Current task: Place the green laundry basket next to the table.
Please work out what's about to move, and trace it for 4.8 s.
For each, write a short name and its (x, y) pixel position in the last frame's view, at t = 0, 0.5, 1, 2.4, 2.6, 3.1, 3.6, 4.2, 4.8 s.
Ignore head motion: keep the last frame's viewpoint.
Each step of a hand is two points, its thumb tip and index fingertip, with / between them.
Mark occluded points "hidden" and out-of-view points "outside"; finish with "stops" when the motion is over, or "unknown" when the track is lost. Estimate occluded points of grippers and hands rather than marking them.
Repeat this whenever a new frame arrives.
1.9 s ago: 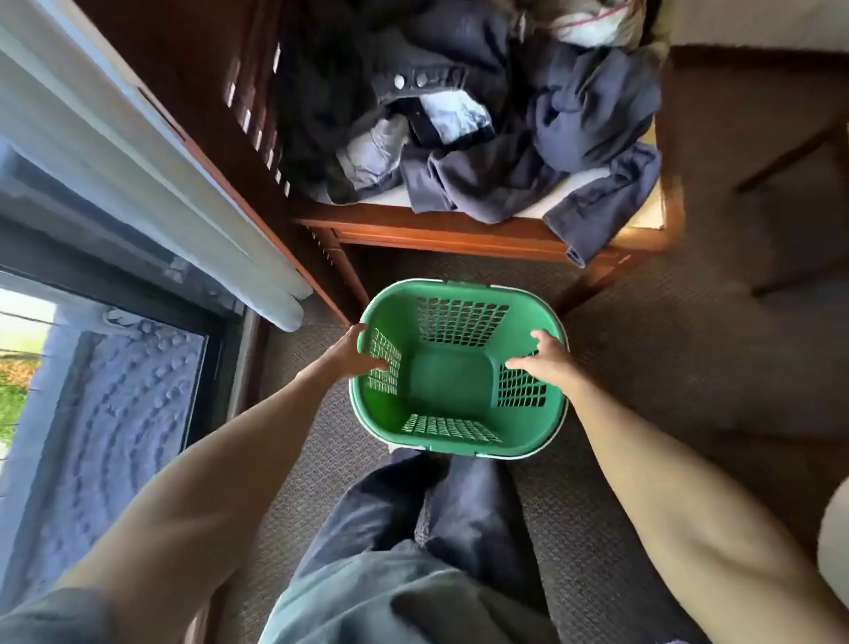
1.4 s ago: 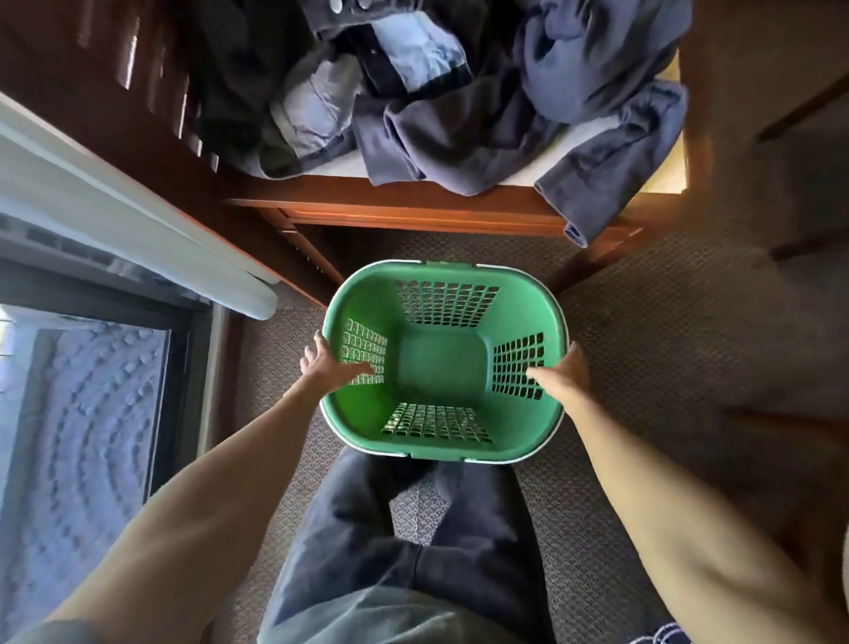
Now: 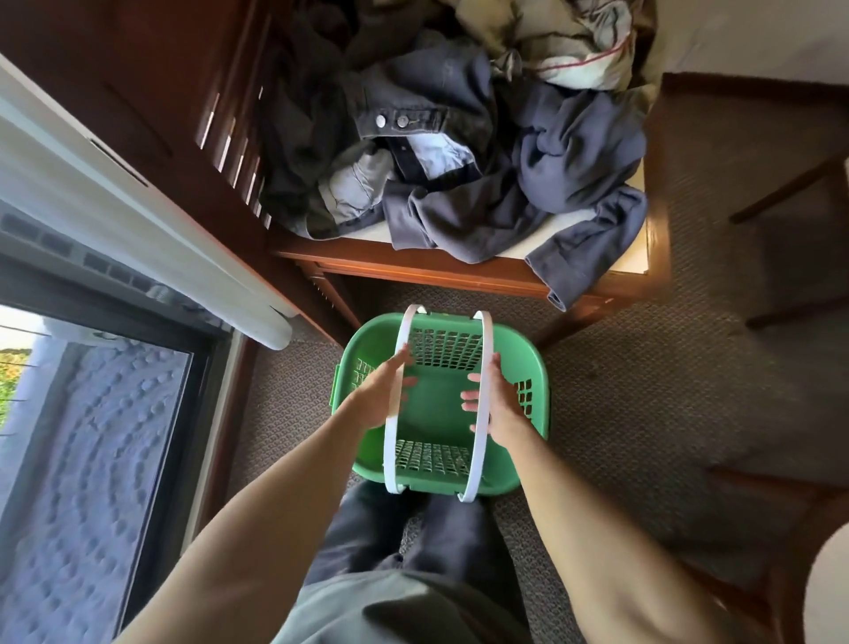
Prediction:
green laundry basket: (440, 402) (445, 428) (546, 489) outside outside outside outside outside outside
left hand: (410, 348)/(422, 366) (432, 373)/(451, 398) (557, 408)/(538, 450) outside outside outside outside outside outside
right hand: (496, 353)/(465, 381) (509, 385)/(492, 421) (653, 469)/(617, 504) outside outside outside outside outside outside

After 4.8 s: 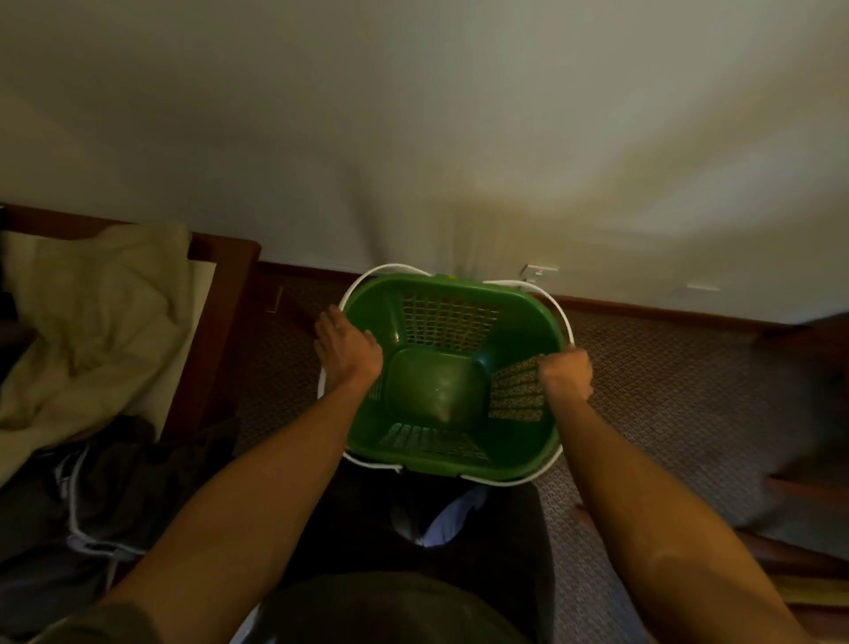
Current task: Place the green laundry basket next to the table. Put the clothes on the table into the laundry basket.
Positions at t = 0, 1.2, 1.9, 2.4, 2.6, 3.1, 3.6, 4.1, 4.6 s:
green laundry basket: (444, 376) (429, 390) (429, 390) (429, 390) hidden hidden hidden hidden hidden
khaki pants with red stripes: (86, 332) (86, 332) (86, 332) outside outside outside stops
left hand: (364, 332)/(328, 307) (264, 364)/(198, 339) outside outside outside outside outside unknown
right hand: (553, 357)/(562, 356) (310, 346)/(334, 303) outside outside outside outside outside outside unknown

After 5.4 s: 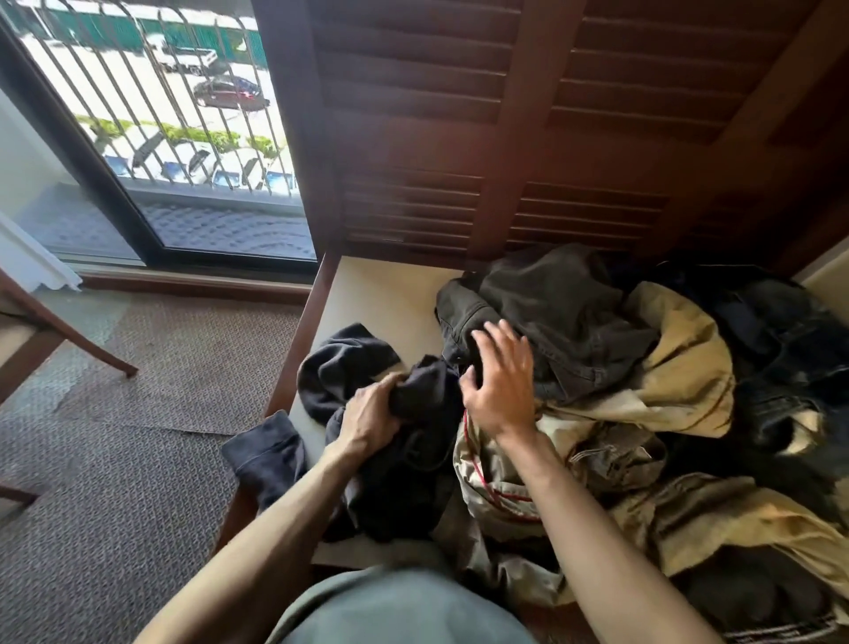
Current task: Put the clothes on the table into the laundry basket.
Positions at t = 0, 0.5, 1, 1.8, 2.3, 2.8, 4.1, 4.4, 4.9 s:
dark grey jeans: (550, 319) (532, 314) (529, 309) (564, 293) (563, 345) (615, 301) (511, 318) (516, 313) (505, 309)
blue-grey sweatpants: (371, 432) (356, 362) (364, 360) (374, 365) (382, 365) (382, 365) (374, 337) stops
left hand: (407, 414)/(406, 372) (396, 382)/(383, 338) (428, 333)/(399, 311) (448, 309)/(418, 295) (575, 341)/(543, 331) (569, 321)/(579, 317) (437, 348)/(409, 318) (428, 356)/(386, 320) (418, 336)/(397, 327)
right hand: (472, 371)/(478, 333) (507, 356)/(544, 323) (496, 372)/(534, 313) (626, 331)/(623, 265) (617, 376)/(676, 346) (614, 264)/(626, 229) (480, 332)/(503, 297) (479, 320)/(550, 285) (477, 335)/(500, 294)

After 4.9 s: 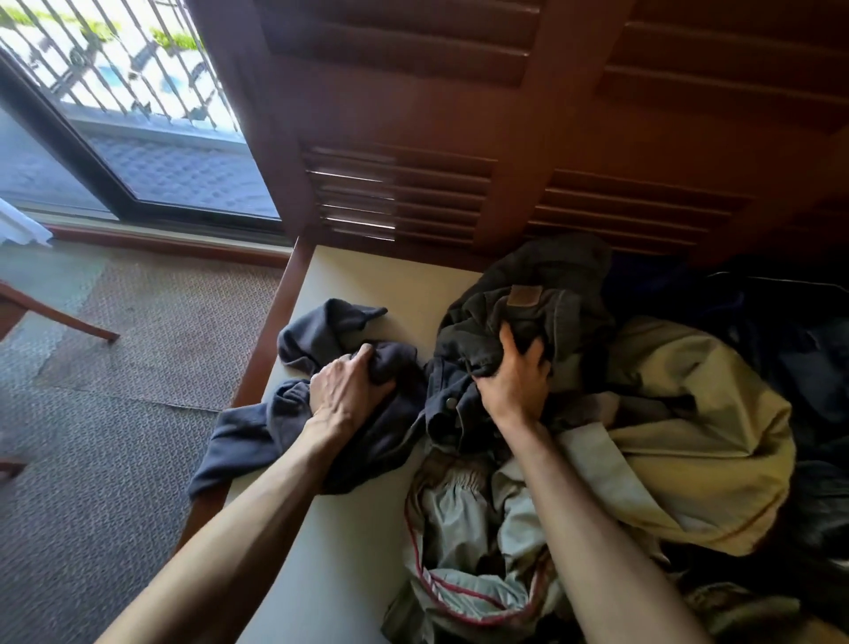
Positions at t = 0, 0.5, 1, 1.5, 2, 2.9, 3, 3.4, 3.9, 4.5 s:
dark grey jeans: (511, 339) (586, 319) outside hidden outside outside outside outside hidden hidden
blue-grey sweatpants: (325, 405) (339, 448) hidden hidden hidden hidden hidden hidden hidden hidden
khaki pants with red stripes: (557, 511) (557, 511) (557, 511) (557, 511) (557, 511) (557, 511) (557, 511) (557, 511) (557, 511) (492, 526)
brown cargo shorts: hidden hidden hidden hidden (638, 612) (638, 612) (638, 612) (638, 612) (638, 612) (575, 541)
left hand: (396, 380)/(371, 363) (431, 317)/(397, 269) outside unknown
right hand: (472, 376)/(505, 325) (559, 324)/(617, 276) unknown

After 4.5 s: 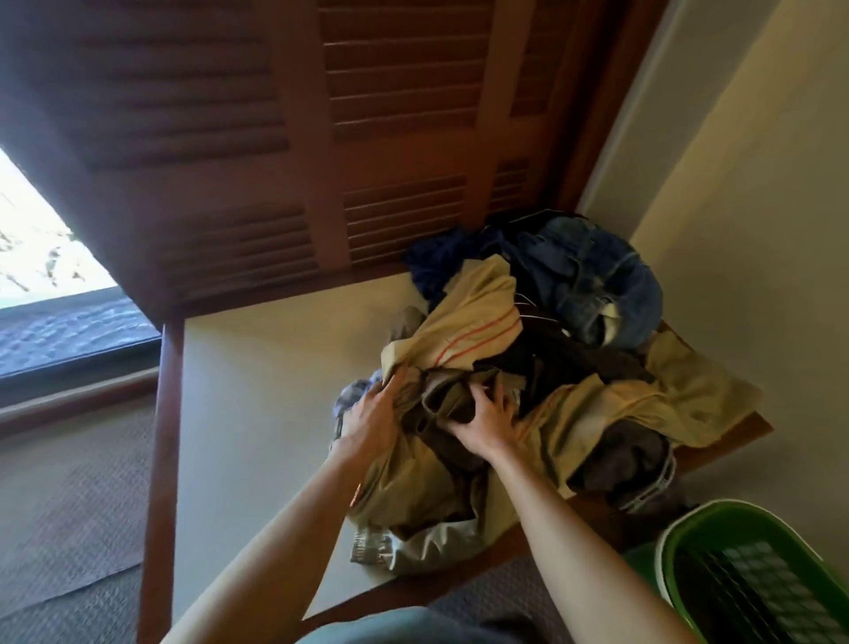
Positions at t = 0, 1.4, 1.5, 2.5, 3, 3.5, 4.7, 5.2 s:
khaki pants with red stripes: (418, 451) (349, 467) (344, 467) (330, 454) (344, 483) (382, 471) (314, 538) (324, 500)
brown cargo shorts: (458, 405) (421, 370) (418, 367) (408, 384) (401, 394) (369, 370) (368, 401) (421, 399)
left hand: (412, 396)/(402, 369) (340, 497)/(314, 424) (317, 482)/(292, 416) (414, 368)/(407, 361) (388, 403)/(377, 396) (331, 379)/(332, 378) (315, 532)/(240, 477) (303, 514)/(235, 460)
right hand: (438, 421)/(467, 382) (447, 386)/(433, 353) (458, 366)/(445, 344) (455, 383)/(472, 377) (476, 410)/(477, 397) (347, 456)/(346, 437) (340, 486)/(343, 440) (485, 423)/(479, 400)

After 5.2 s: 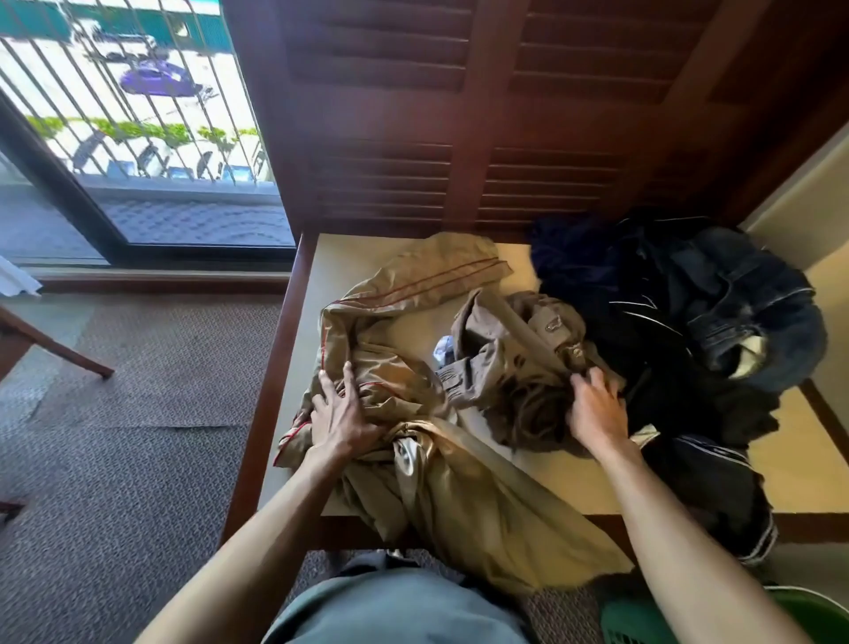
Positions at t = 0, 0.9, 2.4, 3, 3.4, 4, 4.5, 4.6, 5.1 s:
khaki pants with red stripes: (405, 425) (377, 352) (370, 375) (371, 359) (371, 359) (371, 359) (371, 359) (371, 359) (371, 369)
brown cargo shorts: (524, 365) (530, 387) (530, 380) (533, 373) (554, 396) (551, 400) (556, 413) (560, 415) (528, 415)
left hand: (386, 429)/(343, 363) (367, 279)/(376, 276) (419, 365)/(385, 338) (506, 307)/(485, 287) (573, 388)/(542, 340) (555, 372)/(565, 334) (504, 359)/(514, 348) (553, 383)/(556, 352) (466, 407)/(450, 337)
right hand: (576, 411)/(576, 387) (354, 319)/(409, 275) (482, 323)/(510, 317) (540, 332)/(556, 322) (505, 441)/(505, 411) (585, 319)/(592, 311) (524, 475)/(535, 445) (525, 475)/(529, 456) (509, 427)/(569, 405)

